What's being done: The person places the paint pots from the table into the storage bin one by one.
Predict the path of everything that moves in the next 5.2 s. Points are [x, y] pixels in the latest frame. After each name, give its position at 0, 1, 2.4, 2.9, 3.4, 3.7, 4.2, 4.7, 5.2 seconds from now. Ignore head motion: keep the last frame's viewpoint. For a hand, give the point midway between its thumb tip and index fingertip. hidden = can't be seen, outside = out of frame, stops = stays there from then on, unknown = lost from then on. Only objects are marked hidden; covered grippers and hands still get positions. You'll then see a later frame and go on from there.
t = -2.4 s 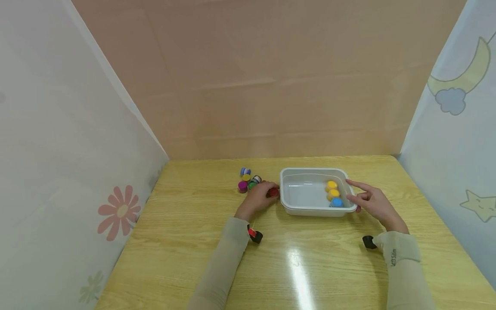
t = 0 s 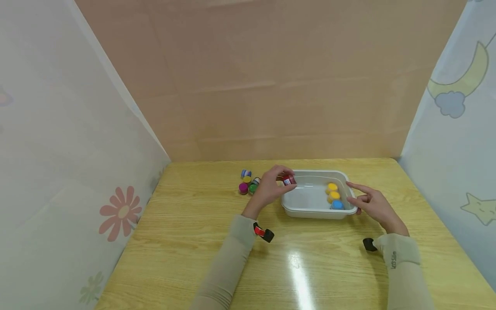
red paint pot: [289, 181] [306, 181] [320, 182] [321, 185] [321, 187] stops
left hand: [300, 181] [317, 181] [331, 184] [330, 186] stops

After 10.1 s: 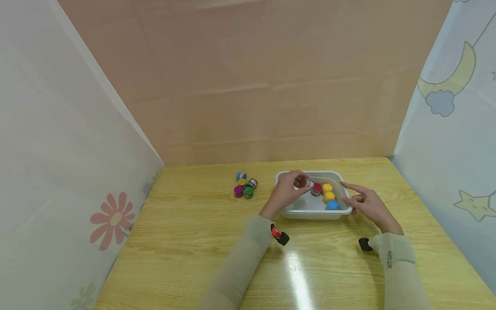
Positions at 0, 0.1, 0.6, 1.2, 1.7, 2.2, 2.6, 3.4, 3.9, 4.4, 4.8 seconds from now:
brown paint pot: [302, 183] [305, 184] [315, 186] [317, 190] [318, 193] [320, 194] stops
left hand: [315, 184] [318, 186] [328, 191] [328, 196] [329, 198] [330, 197] [330, 196] [312, 182] [273, 180] [256, 189] [258, 193]

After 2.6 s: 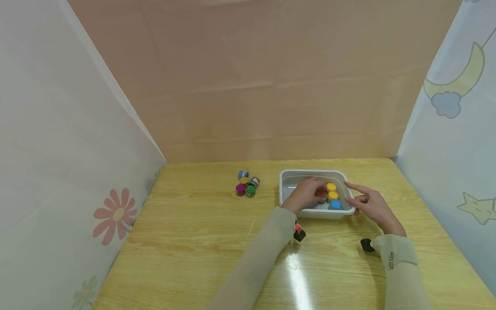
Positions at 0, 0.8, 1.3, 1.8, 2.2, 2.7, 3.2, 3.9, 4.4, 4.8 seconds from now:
green paint pot: [250, 190] [250, 190] [250, 189] [250, 188] [251, 191] [252, 188] [260, 180] [270, 178] [286, 181] [297, 184]
left hand: [332, 197] [315, 182] [275, 179] [258, 188] [260, 191] [261, 189] [271, 179] [280, 179] [296, 181] [307, 185]

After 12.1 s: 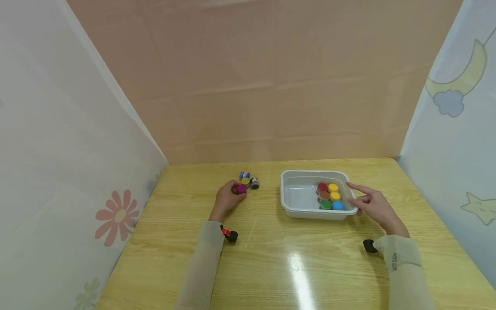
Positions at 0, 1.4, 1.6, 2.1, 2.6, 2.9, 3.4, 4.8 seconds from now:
magenta paint pot: [241, 189] [241, 187] [241, 182] [257, 181] [268, 180] [273, 178] [285, 176] [306, 181]
left hand: [246, 192] [247, 190] [250, 184] [265, 181] [277, 180] [283, 178] [293, 176] [315, 184]

